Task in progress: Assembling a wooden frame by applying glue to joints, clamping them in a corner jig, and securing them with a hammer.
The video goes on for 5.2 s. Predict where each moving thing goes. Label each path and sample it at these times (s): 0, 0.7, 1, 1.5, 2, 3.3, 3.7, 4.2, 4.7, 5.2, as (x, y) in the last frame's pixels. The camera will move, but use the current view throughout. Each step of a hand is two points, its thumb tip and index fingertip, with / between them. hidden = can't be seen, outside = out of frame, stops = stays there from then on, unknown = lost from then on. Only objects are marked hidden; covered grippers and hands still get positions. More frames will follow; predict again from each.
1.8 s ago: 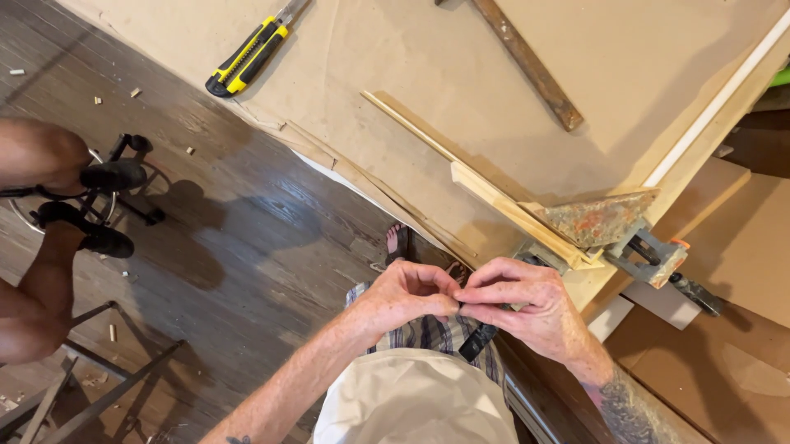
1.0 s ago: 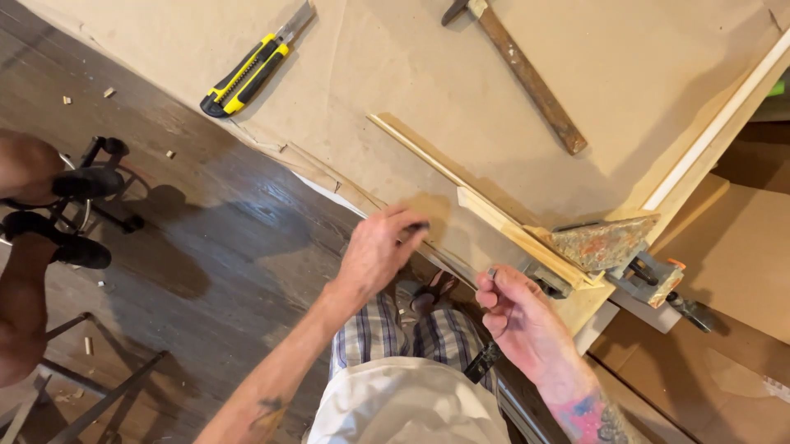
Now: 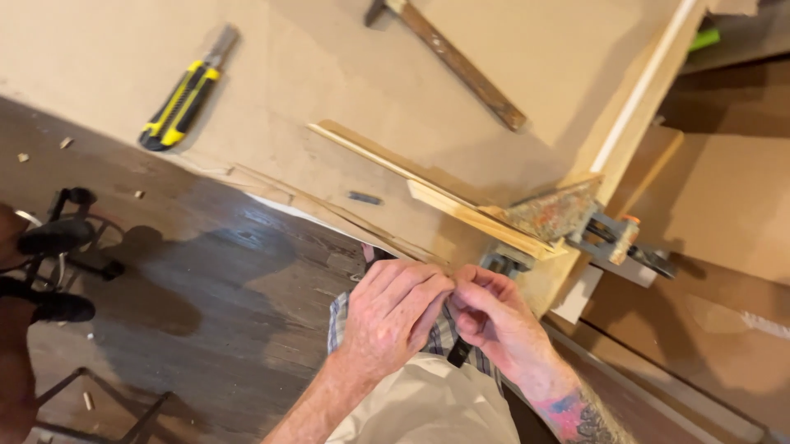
single small nail: (453, 284) (569, 321) hidden hidden hidden (547, 230) (547, 232) (545, 231) (548, 230) hidden
left hand: (446, 292)/(449, 283) (571, 323)/(569, 314) (530, 281)/(550, 227) (536, 262)/(561, 213) (527, 256)/(558, 205) (532, 226)/(539, 239) (535, 226)/(542, 237) stops
right hand: (455, 282)/(466, 300) (568, 326)/(570, 316) (593, 260)/(591, 257) (589, 237)/(589, 229) (581, 230)/(583, 220) (549, 231)/(548, 225) (551, 229)/(547, 224) (551, 228)/(548, 222) (550, 234)/(551, 226) (580, 228)/(564, 225)

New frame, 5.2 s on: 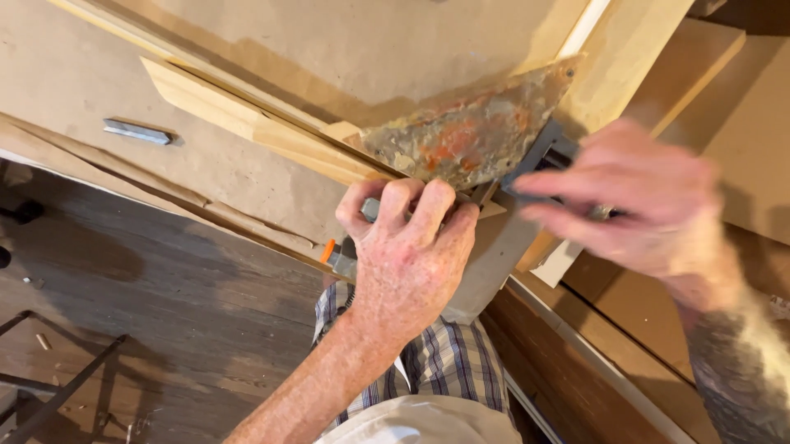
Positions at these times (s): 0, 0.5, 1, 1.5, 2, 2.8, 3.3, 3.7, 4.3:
wooden-handled hammer: hidden outside outside (540, 285) (538, 284) (543, 289) (598, 314) (562, 297) (587, 305)
left hand: (447, 198)/(460, 220) (463, 213)/(461, 217) (460, 202)/(460, 202) (445, 210)/(451, 222) (449, 212)/(450, 224) (451, 210)/(451, 216) (456, 212)/(451, 199) (473, 229)/(493, 121) (469, 221)/(487, 124)
right hand: (532, 206)/(509, 196) outside (652, 410)/(651, 355) (549, 386)/(561, 344) (548, 389)/(561, 348) (546, 389)/(557, 353) (592, 431)/(582, 387) (574, 403)/(565, 378) (564, 400)/(558, 377)

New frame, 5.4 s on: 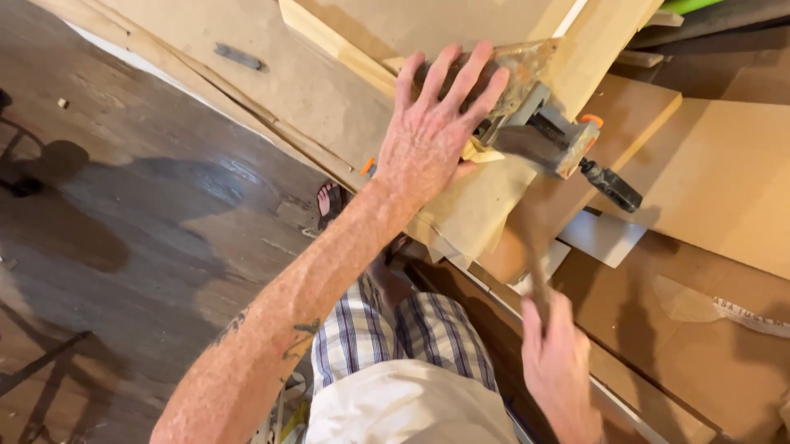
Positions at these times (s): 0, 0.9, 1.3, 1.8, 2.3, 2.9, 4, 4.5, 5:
wooden-handled hammer: (531, 234) (639, 220) outside outside stops
black clamp screw handle: hidden hidden hidden (377, 238) (371, 232) (367, 231) (356, 245) (351, 268) (351, 251)
black clamp screw handle: (612, 186) (612, 186) (612, 186) (612, 186) (597, 178) (586, 175) (583, 167) (610, 201) (610, 201)
left hand: (482, 172)/(503, 68) (487, 172)/(507, 68) (438, 195)/(431, 175) (409, 239)/(388, 252) (400, 225)/(368, 258) (388, 235)/(370, 260) (389, 241)/(365, 254) (449, 179)/(437, 143) (473, 147)/(531, 79)
right hand: (539, 310)/(536, 303) (595, 314)/(586, 307) outside outside (560, 195)/(588, 206) (567, 182)/(576, 193) (572, 175)/(589, 183) (455, 290)/(438, 288) (323, 238)/(328, 254)

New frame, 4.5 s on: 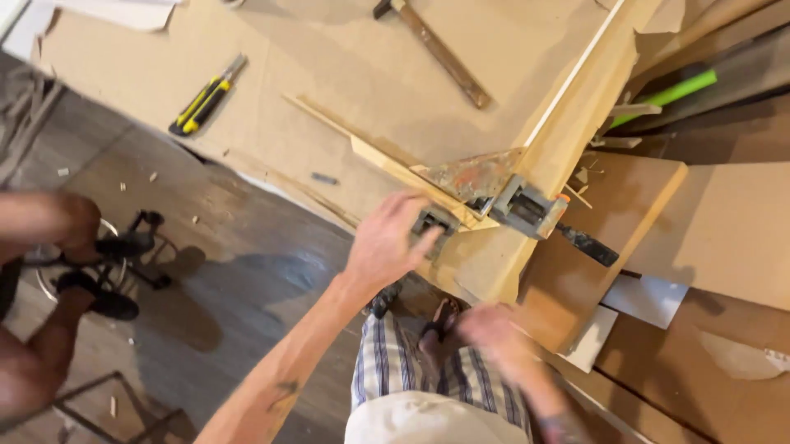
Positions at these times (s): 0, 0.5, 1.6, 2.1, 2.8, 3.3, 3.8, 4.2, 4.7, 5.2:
black clamp screw handle: (385, 298) (386, 292) (382, 301) (386, 302) (387, 305) (402, 299) (394, 304) (391, 311) stops
left hand: (442, 236)/(434, 216) (469, 220)/(498, 173) (462, 212)/(498, 178) (460, 210)/(498, 176) (466, 214)/(499, 176) (460, 225)/(493, 181) (404, 316)/(385, 301) (404, 317)/(388, 305) (393, 311)/(400, 322) (407, 326)/(389, 312)
right hand: (469, 325)/(458, 326) (371, 293)/(375, 305) (401, 308)/(359, 297) (389, 324)/(373, 306) (371, 304)/(387, 306) (570, 281)/(605, 269) (584, 241)/(582, 268) (585, 259)/(599, 244) (605, 258)/(598, 262) (613, 247)/(596, 267)

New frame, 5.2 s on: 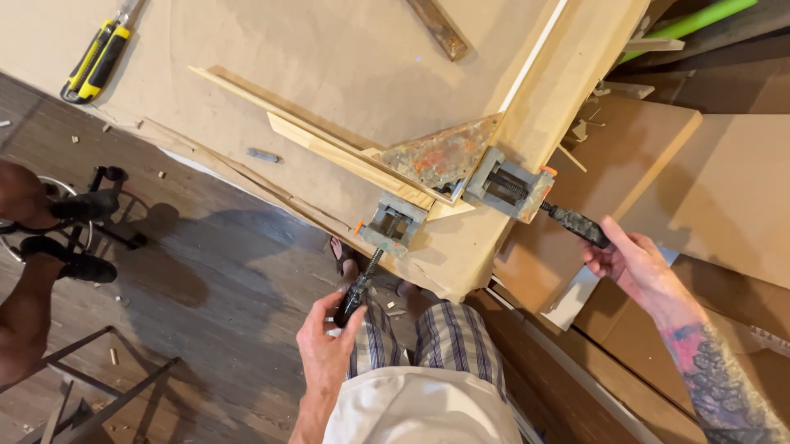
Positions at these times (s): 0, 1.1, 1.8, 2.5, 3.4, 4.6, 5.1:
paint-stained triangular block: (444, 154) (421, 140) (327, 81) (343, 92) stops
L-shaped gold wooden frame section: (373, 162) (373, 162) (380, 155) (416, 186) hidden (146, 321) (149, 297)
left hand: (365, 311)/(347, 294) (406, 196)/(352, 135) (420, 200)/(410, 178) (398, 185)/(385, 161) unknown
right hand: (603, 221)/(581, 240) (455, 177)/(430, 122) (392, 110)/(358, 60) (546, 44)/(536, 43) (643, 40)/outside (679, 321)/(560, 313) (639, 336)/(584, 307)

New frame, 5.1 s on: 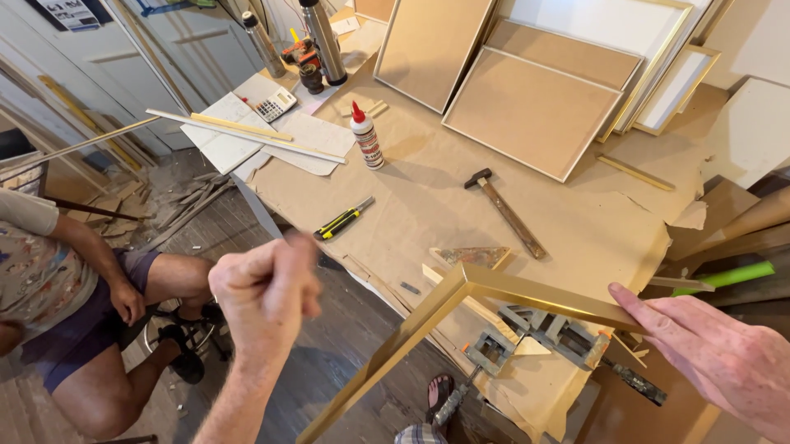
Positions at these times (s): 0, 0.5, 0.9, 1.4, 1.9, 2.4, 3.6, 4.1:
L-shaped gold wooden frame section: (465, 276) (455, 268) (460, 273) (463, 290) (463, 290) (442, 330) (441, 335) (455, 330)
left hand: (306, 234)/(321, 286) (451, 311)/(434, 233) (477, 296)/(460, 269) (411, 267)/(405, 262) (465, 314)/(463, 280) (390, 267)/(407, 275) (428, 315)/(429, 279) (455, 348)/(409, 316)
right hand: (652, 334)/(619, 288) (655, 348)/(625, 295) (657, 363)/(630, 303) (655, 369)/(630, 305) (648, 376)/(625, 310) (659, 374)/(623, 323) (660, 379)/(616, 332) (661, 384)/(621, 330)

